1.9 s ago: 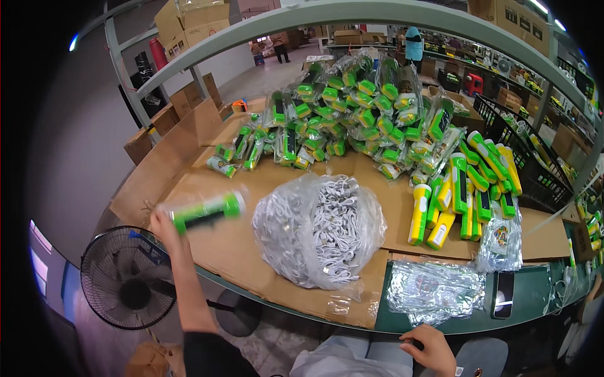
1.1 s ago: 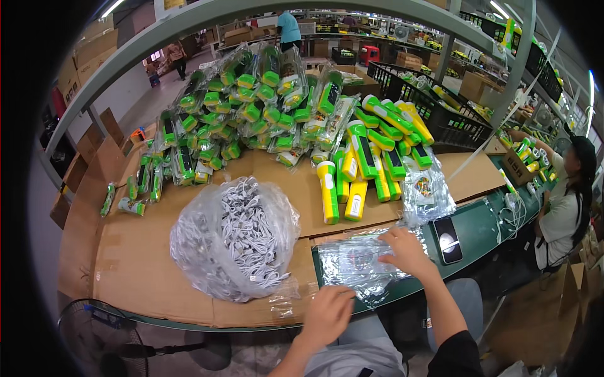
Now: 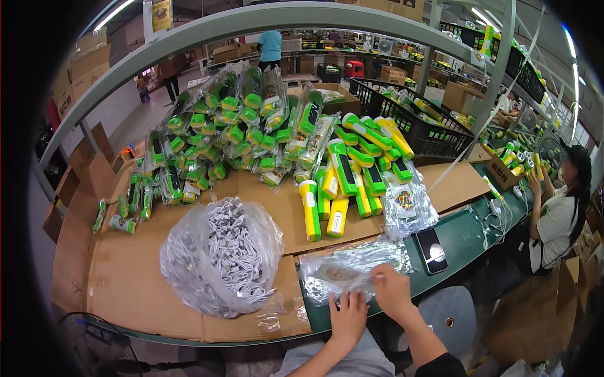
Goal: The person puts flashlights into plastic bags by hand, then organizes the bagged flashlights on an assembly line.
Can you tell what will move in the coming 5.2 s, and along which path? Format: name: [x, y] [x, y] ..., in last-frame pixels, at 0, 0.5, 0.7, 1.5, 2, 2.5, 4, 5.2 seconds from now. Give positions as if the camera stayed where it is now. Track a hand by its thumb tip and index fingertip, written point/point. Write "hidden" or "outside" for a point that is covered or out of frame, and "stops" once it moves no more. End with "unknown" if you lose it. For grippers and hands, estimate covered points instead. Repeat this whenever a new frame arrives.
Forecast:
green and yellow flashlight: [311, 210] [311, 210] [311, 210] [311, 210] [311, 210] [311, 210] [309, 211] [368, 297]
clear printed plastic bag: [347, 273] [329, 299] [331, 303] [363, 298] [332, 311] [353, 280] [365, 287] [365, 299]
left hand: [368, 308]/[362, 292] [362, 306]/[366, 297] [364, 308]/[365, 300] [335, 308]/[335, 306] [323, 305]/[320, 305] [255, 280]/[250, 274] [318, 224]/[297, 216] [349, 308]/[362, 288]
right hand: [378, 278]/[377, 274] [367, 304]/[369, 293] [374, 302]/[377, 297] [398, 292]/[404, 287] [339, 310]/[344, 304] [389, 291]/[391, 289] [400, 299]/[400, 294] [408, 293]/[408, 287]

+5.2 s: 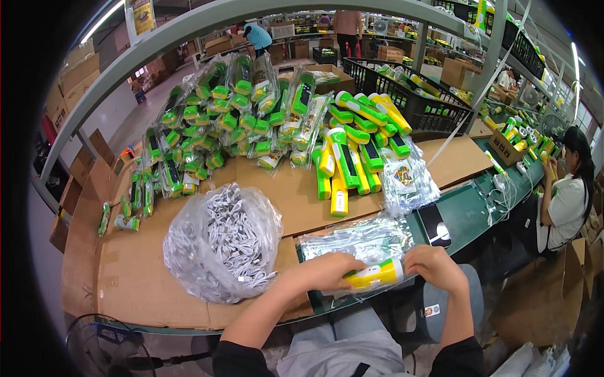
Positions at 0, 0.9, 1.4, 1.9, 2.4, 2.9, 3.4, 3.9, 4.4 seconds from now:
green and yellow flashlight: [368, 277] [373, 272] [370, 272] [371, 279] [359, 278] [366, 288] [310, 311] [88, 201] [114, 207]
clear printed plastic bag: [366, 279] [373, 273] [370, 273] [370, 280] [358, 279] [365, 288] [307, 309] [87, 203] [114, 207]
left hand: [351, 289]/[363, 268] [337, 287]/[342, 281] [370, 285]/[371, 262] [377, 280]/[367, 261] [330, 287]/[327, 278] [339, 298]/[327, 292] [280, 312]/[266, 318] [72, 240]/[69, 239] [325, 299]/[325, 288]
right hand: [410, 272]/[409, 266] [411, 252]/[411, 248] [400, 259]/[400, 257] [406, 260]/[405, 257] [409, 259]/[409, 255] [350, 296]/[349, 290] [387, 288]/[391, 284] [374, 281]/[372, 271] [378, 259]/[377, 236]

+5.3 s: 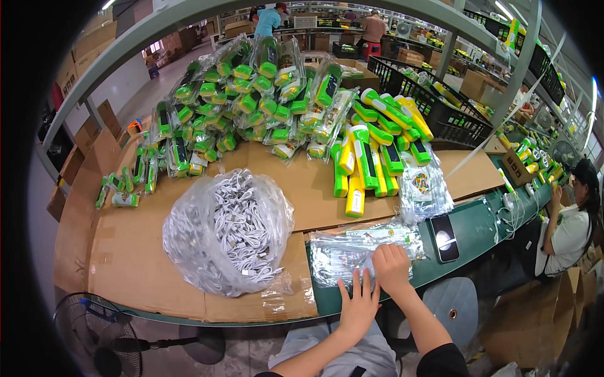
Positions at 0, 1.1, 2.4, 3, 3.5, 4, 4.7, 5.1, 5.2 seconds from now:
clear printed plastic bag: [359, 256] [382, 264] [351, 296] [355, 303] [354, 291] [371, 268] [371, 276] [384, 257] [396, 256]
coiled white cable: hidden hidden hidden hidden hidden [235, 249] [378, 270] hidden hidden
left hand: [379, 306]/[377, 281] [346, 265]/[348, 259] [345, 299]/[341, 296] [351, 299]/[350, 295] [314, 294]/[311, 294] [248, 255]/[243, 249] [368, 279]/[373, 257] [350, 268]/[352, 252] [340, 229]/[337, 221]
right hand: [375, 258]/[377, 255] [398, 259]/[393, 245] [356, 300]/[355, 294] [360, 299]/[362, 301] [395, 277]/[400, 276] [414, 281]/[417, 280] [393, 286]/[390, 281] [427, 272]/[428, 271] [431, 273]/[432, 272]

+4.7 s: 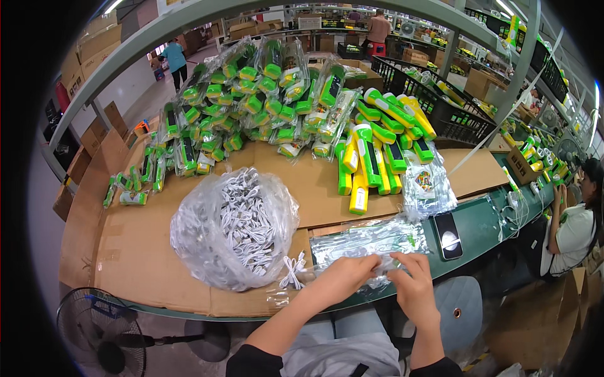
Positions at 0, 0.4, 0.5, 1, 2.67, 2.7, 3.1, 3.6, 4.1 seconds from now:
green and yellow flashlight: [351, 153] [351, 153] [351, 153] [349, 152] [374, 279] [372, 282] [379, 280] [369, 289] [204, 284]
clear printed plastic bag: [376, 271] [389, 253] [401, 252] [413, 268] [374, 281] [373, 283] [377, 278] [370, 289] [206, 282]
left hand: [372, 274]/[378, 253] [354, 262]/[357, 247] [345, 224]/[342, 217] [353, 167]/[344, 150] [372, 293]/[392, 264] [370, 294]/[390, 268] [345, 279]/[345, 267] [339, 293]/[340, 286] [140, 273]/[139, 271]
right hand: [397, 281]/[393, 276] [431, 269]/[432, 267] [435, 269]/[436, 268] [444, 286]/[446, 286] [414, 279]/[417, 274] [413, 279]/[414, 274] [423, 265]/[425, 261] [358, 288]/[361, 286] [392, 284]/[395, 273]

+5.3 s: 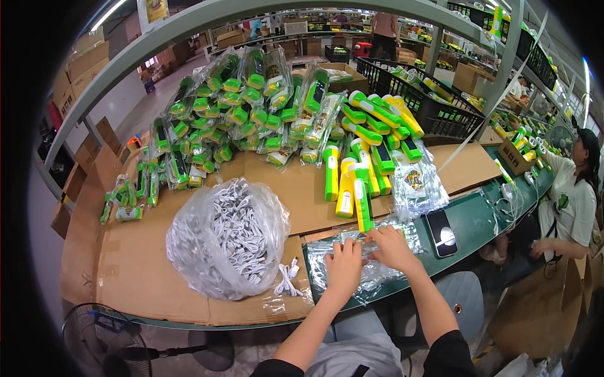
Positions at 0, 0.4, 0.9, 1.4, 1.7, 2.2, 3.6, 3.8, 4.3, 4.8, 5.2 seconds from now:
clear printed plastic bag: [363, 258] [367, 260] [375, 267] [378, 282] [364, 293] [358, 294] [345, 292] [366, 281] [374, 276] [381, 283] [393, 282]
coiled white cable: [285, 280] [285, 280] [285, 280] [285, 280] [285, 280] [285, 280] [285, 280] [287, 276] [269, 273] [388, 270] hidden
left hand: [364, 264]/[360, 247] [366, 263]/[363, 254] [351, 267]/[344, 244] [345, 278]/[344, 275] [351, 288]/[349, 284] [348, 288]/[350, 283] [312, 280]/[310, 280] [295, 274]/[290, 274] [273, 273]/[268, 269] [389, 280]/[382, 273] [393, 297]/[383, 298]
right hand: [374, 258]/[373, 243] [382, 255]/[382, 255] [415, 260]/[417, 255] [412, 272]/[413, 271] [376, 287]/[376, 276] [353, 292]/[356, 283] [383, 284]/[387, 281] [409, 274]/[412, 273] [422, 279]/[422, 275] [409, 285]/[402, 277] [420, 280]/[418, 275]

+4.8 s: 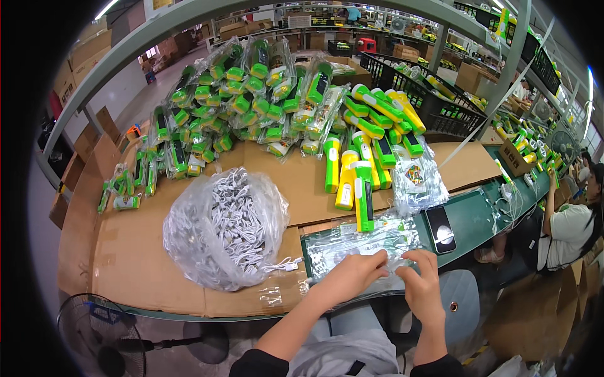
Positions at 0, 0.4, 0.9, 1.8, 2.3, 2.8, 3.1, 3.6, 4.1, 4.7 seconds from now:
green and yellow flashlight: [363, 196] [363, 196] [366, 195] [407, 263] [382, 307] [376, 272] [362, 273] [341, 289] [153, 229] [126, 172]
clear printed plastic bag: [379, 276] [391, 276] [402, 273] [393, 290] [383, 304] [379, 270] [362, 272] [340, 288] [150, 227] [126, 172]
left hand: [388, 273]/[381, 266] [391, 292]/[380, 292] [378, 223]/[372, 212] [406, 279]/[404, 256] [380, 310]/[404, 295] [340, 276]/[336, 268] [337, 273]/[321, 259] [330, 284]/[327, 273] [102, 234]/[94, 230] [323, 283]/[323, 269]
right hand: [407, 279]/[401, 271] [418, 274]/[417, 269] [441, 273]/[440, 274] [428, 277]/[428, 274] [425, 284]/[428, 278] [426, 265]/[430, 262] [362, 275]/[367, 261] [353, 277]/[360, 275] [386, 274]/[385, 269] [381, 243]/[384, 228]

